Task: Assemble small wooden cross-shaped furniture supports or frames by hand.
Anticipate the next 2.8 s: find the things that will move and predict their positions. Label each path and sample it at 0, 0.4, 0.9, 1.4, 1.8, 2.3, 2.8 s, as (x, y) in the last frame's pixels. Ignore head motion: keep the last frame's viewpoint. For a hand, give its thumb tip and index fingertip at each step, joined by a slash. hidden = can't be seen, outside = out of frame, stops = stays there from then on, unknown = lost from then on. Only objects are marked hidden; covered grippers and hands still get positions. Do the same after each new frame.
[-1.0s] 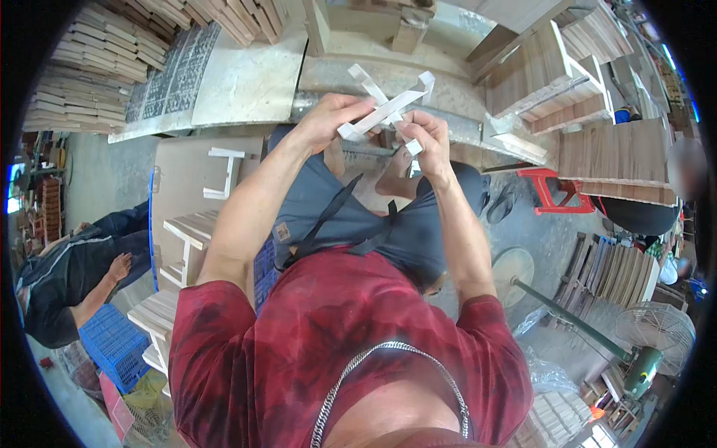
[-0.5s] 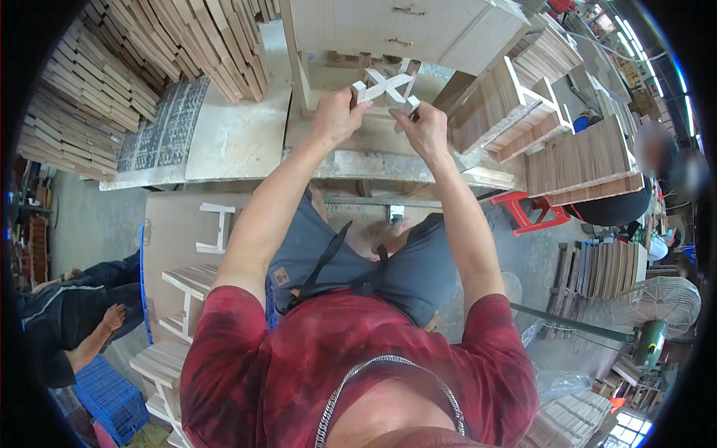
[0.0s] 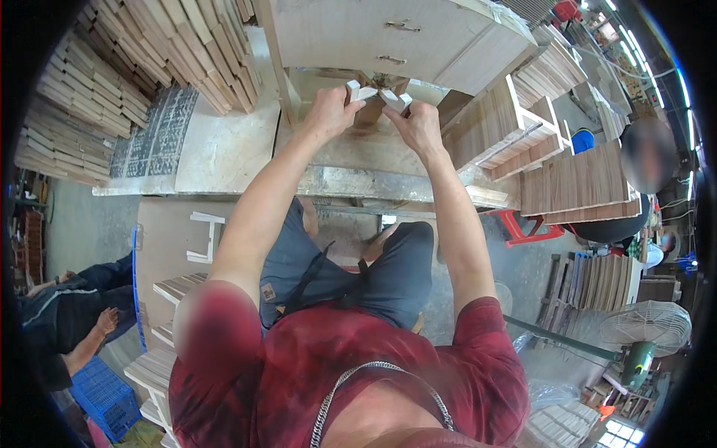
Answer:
assembled wooden cross frame: (379, 96) (337, 139) (225, 149) (230, 146) stops
H-shaped wooden frame piece: (176, 318) (176, 318) (176, 318) (161, 293) (196, 246) (386, 248) (362, 202)
H-shaped wooden frame piece: (523, 129) (523, 129) (523, 129) (523, 129) (529, 130) (391, 218) (363, 203)
left hand: (363, 103)/(348, 102) (336, 131)/(328, 135) (191, 267)/(179, 258) (169, 316)/(159, 311) (193, 252)/(195, 236) (361, 257)/(363, 242) (348, 206)/(352, 206)
right hand: (385, 111)/(405, 115) (411, 167)/(389, 138) (258, 137)/(266, 126) (513, 121)/(518, 112) (542, 133)/(543, 119) (394, 249)/(398, 228) (367, 217)/(368, 207)

